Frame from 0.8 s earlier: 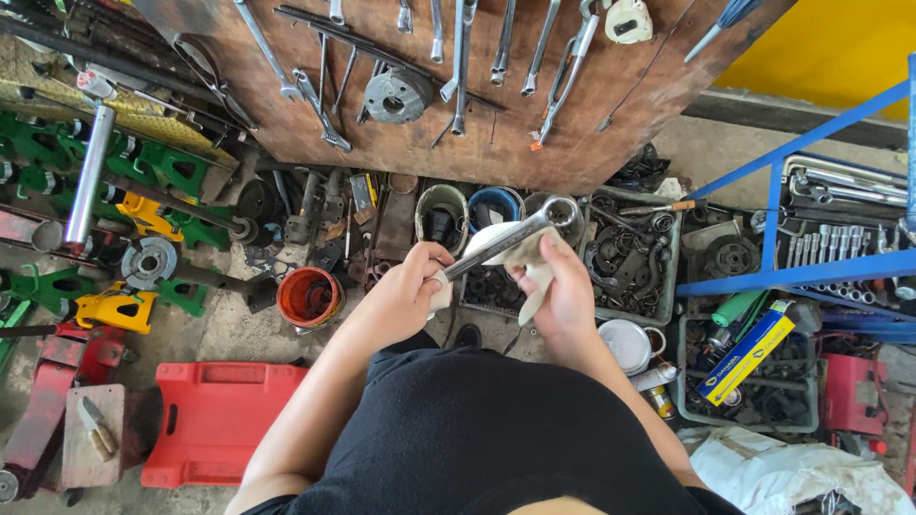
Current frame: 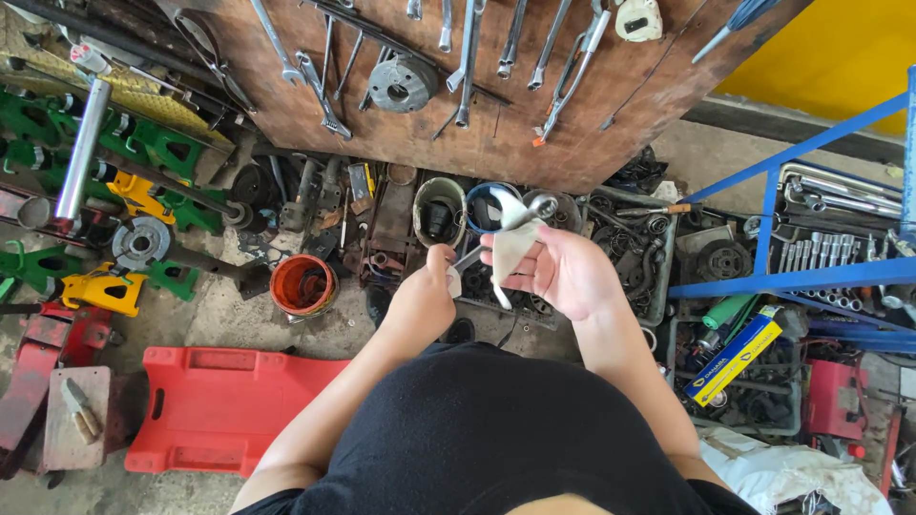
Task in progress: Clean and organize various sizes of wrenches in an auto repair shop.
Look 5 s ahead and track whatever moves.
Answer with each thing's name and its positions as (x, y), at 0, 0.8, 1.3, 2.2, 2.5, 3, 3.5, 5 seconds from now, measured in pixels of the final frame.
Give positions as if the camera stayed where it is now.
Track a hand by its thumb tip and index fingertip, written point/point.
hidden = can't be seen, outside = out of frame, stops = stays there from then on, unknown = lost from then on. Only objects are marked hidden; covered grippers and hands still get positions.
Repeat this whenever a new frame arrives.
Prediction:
large silver combination wrench: (490, 245) (453, 256) (429, 221) (424, 195) (421, 178) (430, 167) (438, 156) (435, 165)
white wiping cloth: (511, 243) (480, 223) (464, 203) (452, 165) (436, 158) (437, 140) (410, 157) (409, 162)
small white cloth: (454, 282) (433, 276) (404, 246) (386, 229) (376, 217) (394, 207) (396, 213) (396, 221)
left hand: (444, 282)/(447, 256) (427, 287)/(429, 260) (393, 254)/(399, 228) (379, 219)/(386, 203) (370, 204)/(374, 189) (389, 198)/(390, 181) (396, 195)/(396, 179) (395, 205)/(394, 189)
right hand: (539, 227)/(503, 224) (502, 223)/(480, 217) (481, 184)/(465, 196) (471, 160)/(460, 158) (463, 158)/(455, 146) (468, 127)/(449, 127) (440, 161)/(425, 163) (433, 162)/(415, 161)

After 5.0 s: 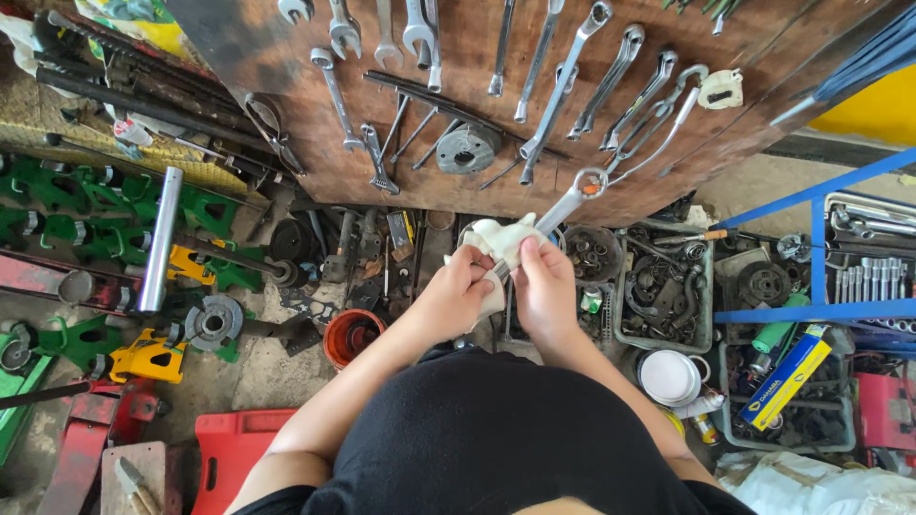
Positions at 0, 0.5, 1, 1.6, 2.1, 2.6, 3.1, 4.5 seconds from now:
large silver combination wrench: (530, 240) (520, 256) (528, 238) (542, 233) (534, 242) (552, 229) (520, 242) (530, 252)
white wiping cloth: (504, 239) (537, 213) (500, 245) (503, 245) (553, 192) (513, 235) (499, 260) (517, 269)
small white cloth: (491, 298) (485, 307) (492, 294) (498, 295) (493, 299) (493, 289) (438, 241) (530, 222)
left hand: (489, 282)/(486, 265) (484, 293)/(484, 276) (486, 280)/(478, 264) (497, 276)/(484, 250) (493, 282)/(483, 262) (485, 271)/(480, 256) (433, 219)/(430, 199) (519, 218)/(526, 216)
right hand: (530, 238)/(509, 238) (570, 215)/(545, 207) (522, 249)/(504, 244) (514, 256)/(500, 246) (572, 204)/(554, 197) (535, 240)/(516, 235) (521, 250)/(501, 249) (527, 257)/(523, 261)

